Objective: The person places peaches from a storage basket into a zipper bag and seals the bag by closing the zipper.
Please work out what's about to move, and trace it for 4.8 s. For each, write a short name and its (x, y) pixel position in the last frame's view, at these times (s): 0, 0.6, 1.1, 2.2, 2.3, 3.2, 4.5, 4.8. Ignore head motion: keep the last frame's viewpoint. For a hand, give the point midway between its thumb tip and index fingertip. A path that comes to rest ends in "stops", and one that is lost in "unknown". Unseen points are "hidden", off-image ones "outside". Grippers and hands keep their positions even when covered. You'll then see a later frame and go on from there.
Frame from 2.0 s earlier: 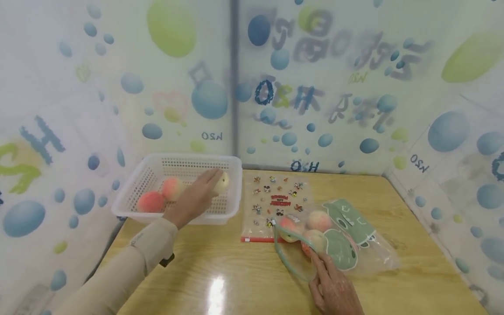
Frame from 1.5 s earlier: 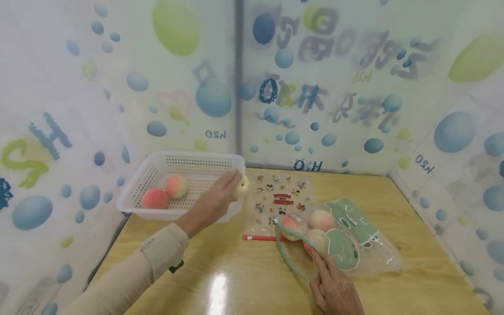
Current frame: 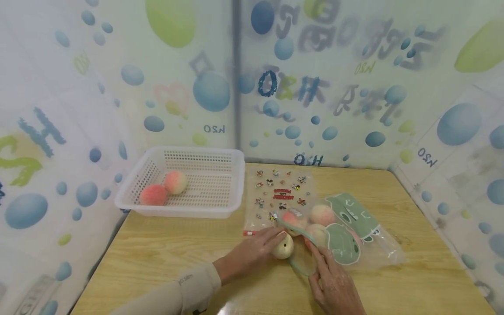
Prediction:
pale yellow-pink peach: (282, 245) (295, 250) (302, 251) (317, 240) (317, 240) (317, 240) (332, 232) (335, 229)
green cartoon zipper bag: (339, 234) (338, 233) (339, 233) (338, 232) (339, 232) (337, 234) (332, 223) (343, 224)
left hand: (276, 244) (289, 252) (292, 255) (285, 244) (277, 230) (273, 211) (282, 183) (290, 178)
right hand: (310, 258) (309, 258) (307, 260) (314, 259) (315, 259) (311, 283) (371, 261) (403, 254)

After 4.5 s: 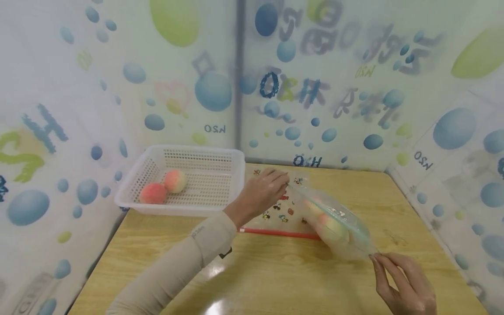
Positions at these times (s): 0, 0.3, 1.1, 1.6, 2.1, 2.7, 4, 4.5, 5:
pale yellow-pink peach: (333, 231) (336, 228) (331, 248) hidden hidden hidden hidden hidden hidden
green cartoon zipper bag: (333, 222) (344, 224) (343, 239) (345, 250) (340, 247) (341, 248) (341, 246) stops
left hand: (284, 183) (292, 178) (295, 205) (299, 216) (296, 217) (292, 214) (285, 213) (295, 220) (291, 224)
right hand: (372, 260) (403, 253) (378, 256) (307, 224) (296, 220) (296, 219) (305, 230) stops

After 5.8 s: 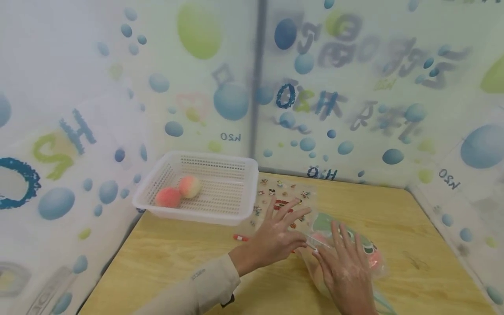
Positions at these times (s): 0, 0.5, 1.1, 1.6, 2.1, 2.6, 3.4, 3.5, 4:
left hand: (301, 242) (297, 241) (291, 241) (302, 248) (299, 245) (310, 254) (301, 252) stops
right hand: (314, 252) (313, 253) (317, 259) (315, 260) (324, 263) (322, 264) (331, 268) (333, 270) (338, 278)

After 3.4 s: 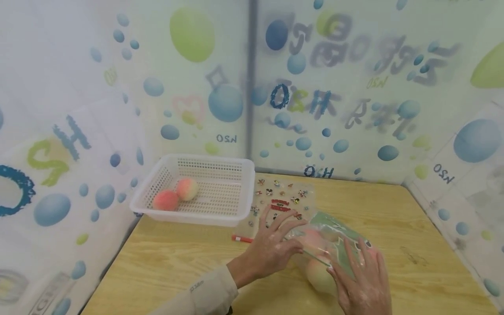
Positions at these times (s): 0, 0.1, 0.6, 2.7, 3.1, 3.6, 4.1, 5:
green cartoon zipper bag: (341, 256) (340, 257) (339, 256) (336, 259) (336, 262) (325, 267) (327, 265) (330, 262)
left hand: (297, 250) (297, 250) (296, 249) (293, 248) (292, 264) (274, 298) (271, 244) (265, 267)
right hand: (327, 265) (329, 266) (334, 274) (358, 298) outside unknown

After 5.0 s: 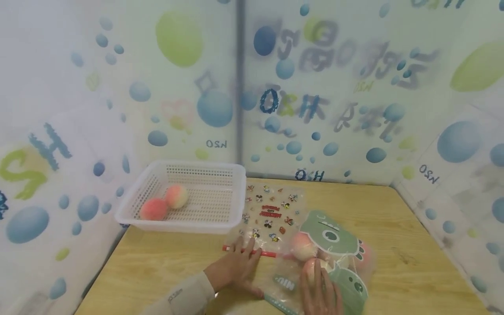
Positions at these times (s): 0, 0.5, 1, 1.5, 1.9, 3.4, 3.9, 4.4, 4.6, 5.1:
pale yellow-pink peach: (317, 271) (330, 264) (337, 254) (341, 239) hidden hidden (351, 219) stops
green cartoon zipper bag: (323, 267) (334, 261) (345, 257) (348, 243) (350, 233) (351, 214) (355, 219) stops
left hand: (258, 274) (256, 275) (257, 274) (257, 273) (257, 274) (258, 272) (254, 254) (246, 257) (246, 259) (245, 252)
right hand: (297, 283) (317, 280) (324, 265) (328, 252) (331, 245) (333, 223) (338, 227) (302, 243) (289, 258) (294, 259)

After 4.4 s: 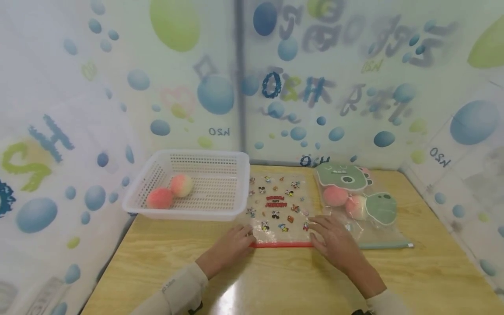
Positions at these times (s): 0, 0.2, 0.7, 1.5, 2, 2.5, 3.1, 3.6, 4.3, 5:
clear Mickey bag with red zipper: (277, 207) (277, 208) (278, 210) (282, 215) stops
left hand: (251, 245) (251, 247) (249, 240) (254, 235) (250, 239) (246, 229) (254, 239) (260, 238) (244, 216) (207, 180)
right hand: (307, 231) (294, 246) (298, 246) (298, 240) (301, 239) (303, 254) (312, 236) (301, 237) (306, 237) (305, 240)

